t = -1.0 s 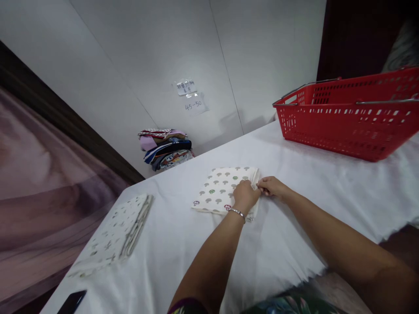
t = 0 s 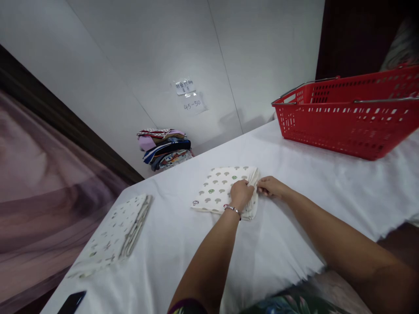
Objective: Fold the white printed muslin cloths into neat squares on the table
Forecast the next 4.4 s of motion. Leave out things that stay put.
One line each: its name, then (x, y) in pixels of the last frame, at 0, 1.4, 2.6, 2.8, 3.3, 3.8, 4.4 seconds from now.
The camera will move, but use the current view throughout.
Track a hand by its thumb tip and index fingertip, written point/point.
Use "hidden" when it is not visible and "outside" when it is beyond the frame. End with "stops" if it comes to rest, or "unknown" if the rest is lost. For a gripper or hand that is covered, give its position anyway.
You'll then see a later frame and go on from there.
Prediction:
white mushroom-print muslin cloth: (227, 189) (228, 189) (227, 194) (231, 193) (233, 191) (235, 191) (230, 191)
left hand: (250, 188)/(250, 185) (255, 189)/(254, 185) (231, 197)/(226, 188) (230, 196)/(226, 188) (215, 196)/(211, 187) stops
right hand: (256, 186)/(260, 189) (251, 180)/(257, 186) (233, 181)/(234, 167) (238, 188)/(240, 178) (236, 187)/(240, 178) (237, 180)/(240, 171) (240, 219)/(230, 207)

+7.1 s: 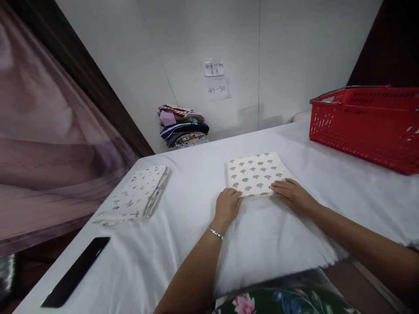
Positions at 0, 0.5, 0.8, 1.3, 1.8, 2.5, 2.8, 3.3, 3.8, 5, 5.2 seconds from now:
left hand: (241, 198)/(243, 195) (241, 196)/(243, 195) (240, 198)/(242, 193) (235, 193)/(240, 190) (234, 191)/(239, 189) (236, 192)/(241, 190) (237, 192)/(243, 191) (236, 191)/(241, 188) (244, 196)/(247, 190) (249, 182)/(246, 174) (248, 182)/(240, 173)
right hand: (279, 194)/(270, 190) (264, 206)/(258, 207) (253, 203)/(249, 202) (246, 202)/(244, 198) (246, 201)/(246, 200) (247, 204)/(247, 206) (244, 205)/(244, 203) (242, 204)/(242, 206) (245, 208)/(242, 208) (258, 176)/(255, 165) (257, 169)/(257, 161)

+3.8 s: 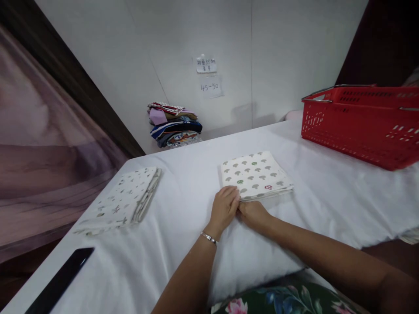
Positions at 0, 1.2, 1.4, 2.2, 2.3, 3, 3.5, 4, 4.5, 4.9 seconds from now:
white mushroom-print muslin cloth: (254, 175) (251, 176) (253, 178) (253, 177) (253, 177) (253, 176) (253, 175) (247, 179) stops
left hand: (238, 197)/(241, 191) (243, 183)/(240, 174) (242, 182)/(234, 173) (238, 167)/(228, 161) (238, 167)/(228, 161) (239, 167)/(229, 160) (233, 181)/(220, 178) (215, 183)/(215, 183) (214, 198)/(217, 191) (211, 198)/(217, 191)
right hand: (239, 209)/(236, 209) (252, 176)/(249, 164) (251, 169)/(251, 160) (252, 169)/(252, 161) (253, 167)/(253, 159) (257, 165)/(257, 157) (281, 177)/(283, 169) (282, 186)/(278, 179) (255, 198)/(249, 197) (241, 197)/(238, 198)

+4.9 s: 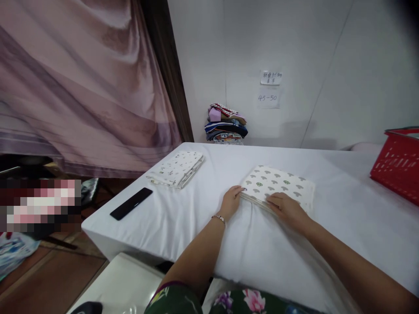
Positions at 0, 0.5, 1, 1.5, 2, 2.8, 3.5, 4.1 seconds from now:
left hand: (239, 193)/(246, 190) (239, 192)/(246, 190) (239, 192)/(246, 189) (239, 191)/(242, 189) (240, 195)/(246, 192) (240, 194)/(247, 192) (242, 195)/(246, 194) (248, 197)/(251, 192)

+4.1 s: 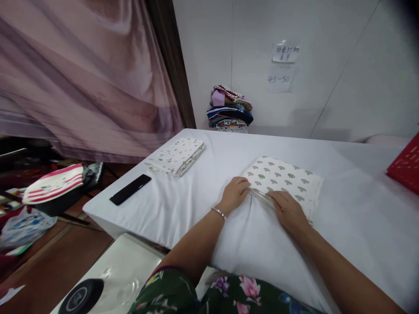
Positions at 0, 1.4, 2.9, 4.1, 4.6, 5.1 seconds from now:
white mushroom-print muslin cloth: (283, 183) (282, 183) (283, 184) (278, 186) (271, 182) (282, 180)
left hand: (248, 190)/(252, 185) (258, 197)/(260, 198) (241, 186)/(244, 180) (246, 176)/(244, 168) (246, 160)/(240, 155) (261, 155)/(257, 145)

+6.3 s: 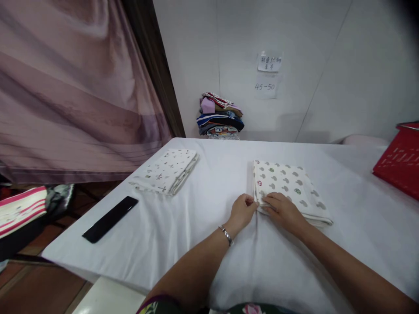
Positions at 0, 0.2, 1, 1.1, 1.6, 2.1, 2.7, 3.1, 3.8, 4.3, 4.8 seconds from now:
left hand: (257, 204)/(255, 203) (257, 204)/(255, 206) (256, 204)/(255, 206) (257, 204)/(255, 206) (258, 203)/(258, 206) (257, 203)/(255, 205) (258, 194)/(257, 198) (259, 196)/(259, 199) (257, 194)/(258, 202) stops
right hand: (266, 206)/(260, 202) (266, 204)/(261, 202) (270, 198)/(266, 201) (268, 199)/(264, 201) (261, 209)/(257, 202) (267, 200)/(265, 201) (267, 199)/(264, 201) (267, 200)/(264, 200) (263, 208)/(260, 198) (286, 200)/(279, 194) (296, 193)/(296, 183)

